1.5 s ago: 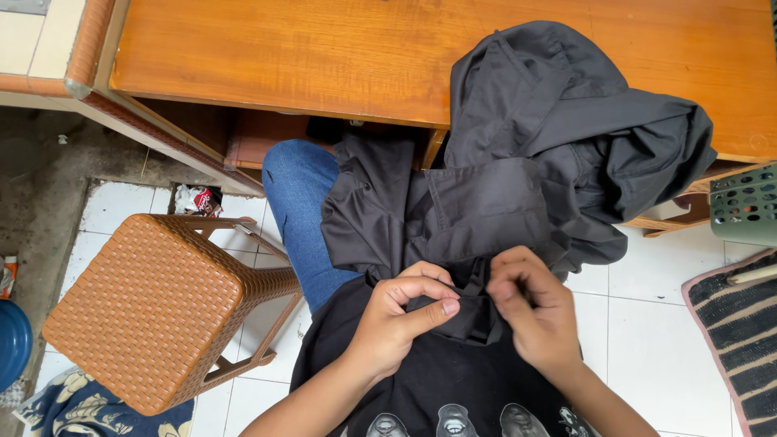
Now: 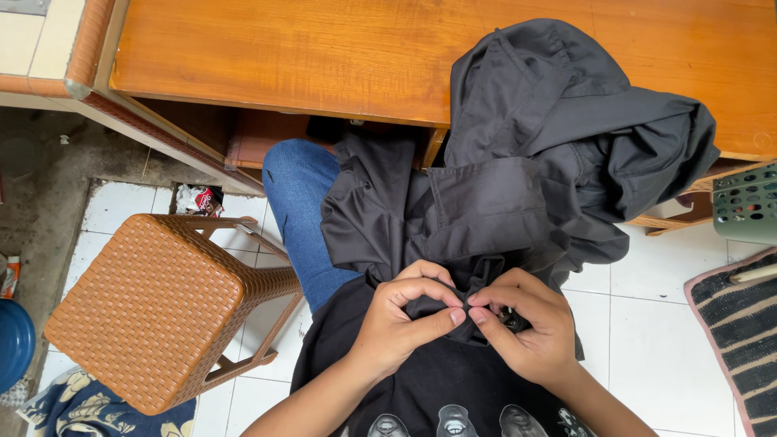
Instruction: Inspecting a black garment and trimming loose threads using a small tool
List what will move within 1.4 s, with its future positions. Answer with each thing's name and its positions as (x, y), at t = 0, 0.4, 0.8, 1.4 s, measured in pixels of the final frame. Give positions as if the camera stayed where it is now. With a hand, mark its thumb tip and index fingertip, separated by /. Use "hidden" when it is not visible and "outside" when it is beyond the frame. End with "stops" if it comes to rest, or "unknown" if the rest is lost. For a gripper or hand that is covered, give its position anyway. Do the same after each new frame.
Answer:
small black thread snips: (510, 318) (526, 292) (574, 278) (507, 319)
left hand: (464, 313)/(461, 307) (461, 308)/(461, 303) (445, 289)/(446, 291) (455, 301)/(456, 305)
right hand: (472, 308)/(472, 300) (507, 286)/(496, 291) (564, 271)/(550, 297) (483, 297)/(474, 292)

